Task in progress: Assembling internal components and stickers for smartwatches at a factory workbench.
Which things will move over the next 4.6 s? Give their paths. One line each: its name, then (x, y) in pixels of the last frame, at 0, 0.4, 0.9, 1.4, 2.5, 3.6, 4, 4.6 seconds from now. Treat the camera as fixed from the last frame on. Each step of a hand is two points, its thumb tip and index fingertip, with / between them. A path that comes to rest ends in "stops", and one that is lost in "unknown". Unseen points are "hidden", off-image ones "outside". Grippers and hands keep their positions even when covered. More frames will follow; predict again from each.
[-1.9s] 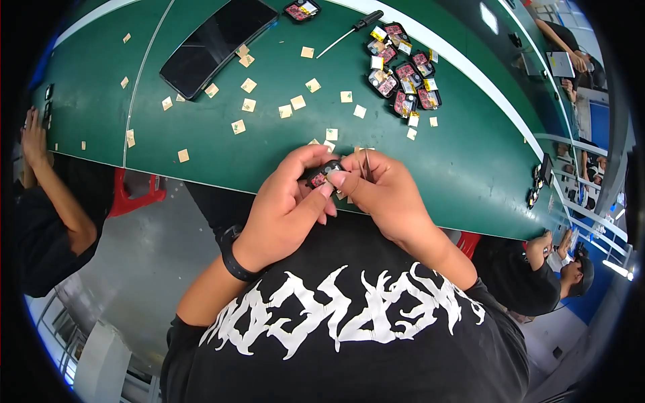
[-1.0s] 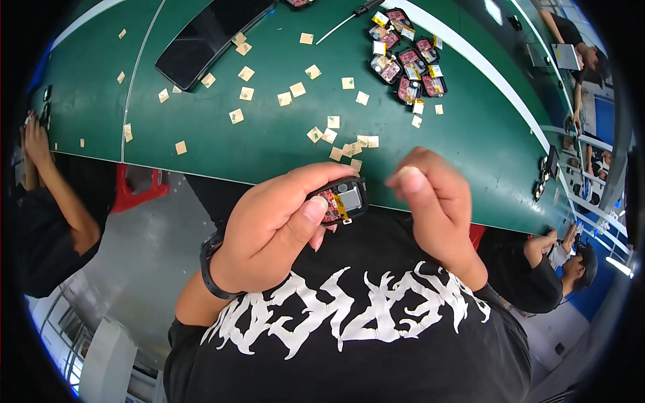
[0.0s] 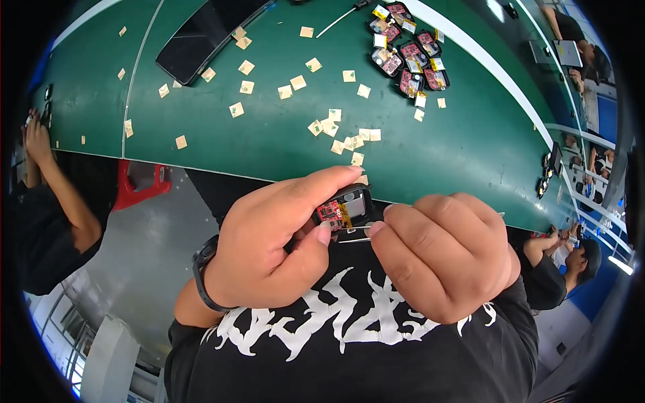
black smartwatch case with red circuit board: (343, 209) (343, 208) (342, 209) (344, 206) (314, 188) (97, 112) stops
black smartwatch case with red circuit board: (436, 78) (436, 78) (436, 78) (436, 78) (436, 78) (435, 90) (313, 126) (318, 129)
metal tweezers: (361, 233) (360, 235) (357, 234) (356, 234) hidden (444, 154) (365, 111) (337, 138)
left hand: (316, 228)/(348, 173) (313, 223)/(347, 170) (312, 233)/(347, 173) (312, 224)/(347, 168) (309, 199)/(331, 163) (175, 100)/(161, 77) (306, 135)/(313, 105) (315, 145)/(312, 113)
right hand: (395, 243)/(391, 224) (396, 245)/(392, 225) (391, 241)/(389, 225) (391, 239)/(389, 225) (457, 144)/(466, 136) (432, 92)/(443, 93) (354, 127)/(343, 117) (341, 149)/(351, 150)

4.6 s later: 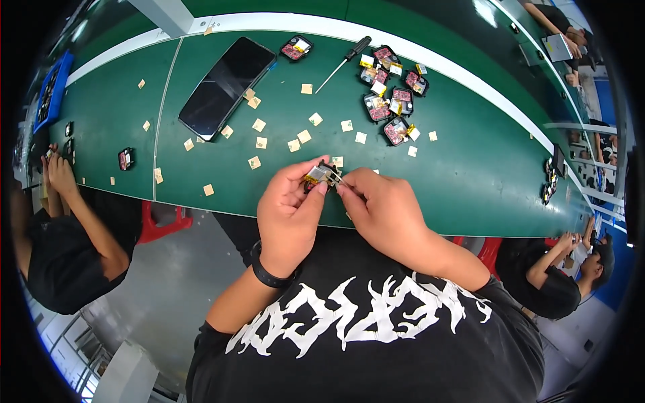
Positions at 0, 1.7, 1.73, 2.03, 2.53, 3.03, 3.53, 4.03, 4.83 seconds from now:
black smartwatch case with red circuit board: (322, 175) (319, 186) (319, 186) (319, 183) (319, 188) (325, 193) (323, 209) (264, 182) (139, 150)
metal tweezers: (340, 180) (344, 187) (344, 187) (358, 189) (357, 170) (370, 183) (369, 203) hidden hidden
small tan square sticker backing: hidden (357, 196) (356, 197) (350, 191) (346, 161) (365, 172) (366, 191) (392, 172) hidden
left hand: (322, 188)/(317, 161) (320, 191)/(315, 160) (320, 191)/(315, 160) (321, 192)/(321, 163) (320, 197)/(318, 165) (328, 204)/(326, 178) (317, 217)/(326, 194) (240, 181)/(248, 166) (249, 167)/(243, 155)
right hand: (343, 190)/(353, 189) (346, 198)/(345, 185) (346, 197)/(345, 184) (340, 194)/(337, 185) (332, 184)/(339, 178) (337, 190)/(345, 194) (332, 213)/(351, 213) (367, 188)/(378, 171) (393, 151)/(408, 130)

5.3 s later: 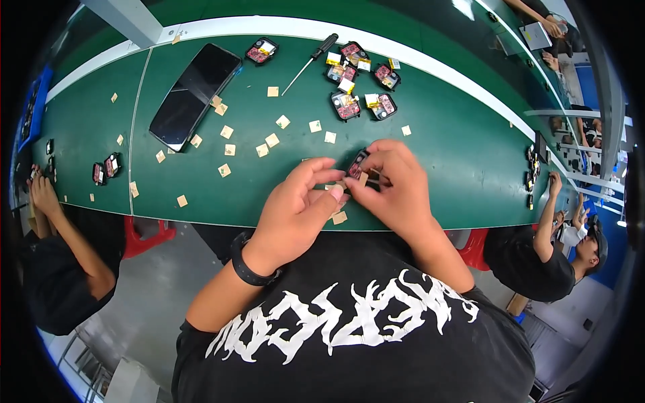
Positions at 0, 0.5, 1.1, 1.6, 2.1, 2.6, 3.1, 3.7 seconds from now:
black smartwatch case with red circuit board: (359, 166) (308, 190) (297, 191) (299, 190) (289, 190) (288, 188) (291, 187) (296, 190)
metal tweezers: (373, 179) (360, 192) (345, 185) (317, 189) (316, 193) (322, 210) (326, 182) (325, 193)
left hand: (333, 191)/(333, 165) (307, 200)/(315, 162) (296, 201)/(300, 159) (294, 200)/(300, 159) (286, 198)/(299, 166) (285, 192)/(299, 162) (295, 195)/(301, 161) (291, 201)/(304, 166)
right hand: (353, 182)/(368, 167) (344, 198)/(352, 194) (336, 191)/(351, 193) (328, 197)/(338, 191) (322, 199)/(331, 194) (313, 218)/(301, 199) (318, 192)/(318, 188) (309, 196)/(307, 195)

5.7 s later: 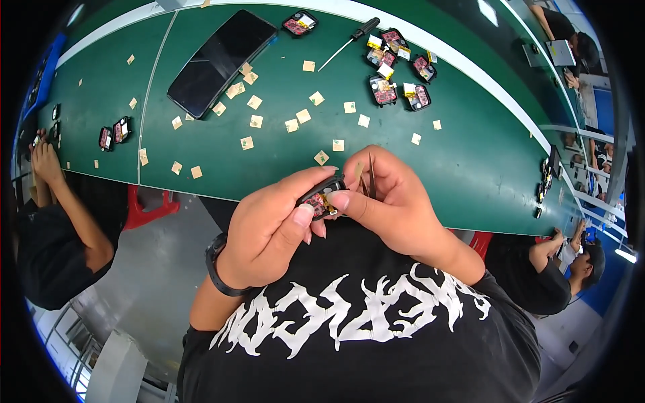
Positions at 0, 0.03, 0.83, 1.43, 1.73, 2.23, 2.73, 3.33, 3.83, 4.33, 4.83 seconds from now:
black smartwatch case with red circuit board: (322, 198) (322, 198) (127, 139) (140, 133) stops
black smartwatch case with red circuit board: (417, 96) (417, 96) (418, 97) (384, 156) (364, 166) (343, 161) (342, 158) (337, 158) (335, 161) (333, 164) (328, 157)
metal tweezers: (371, 176) (371, 176) (384, 180) (391, 182) (388, 185) (403, 166) (368, 170) (370, 181) (378, 171) (375, 163) (366, 162)
left hand: (303, 207)/(326, 173) (304, 208)/(326, 173) (129, 137)/(123, 135) (346, 177)/(354, 140) (357, 177)/(370, 148) (336, 170)/(335, 146) (334, 169)/(332, 152) (332, 165)/(336, 144) (331, 167)/(334, 149) (327, 173)/(329, 152) (324, 165)/(325, 142)
right hand: (338, 195)/(345, 186) (338, 196)/(345, 187) (405, 116)/(432, 100) (393, 166)/(393, 142) (378, 173)/(372, 153) (385, 164)/(402, 173) (370, 178)/(379, 173) (357, 184)/(362, 169) (355, 172)/(354, 165) (344, 164)/(349, 164) (340, 160)/(346, 151)

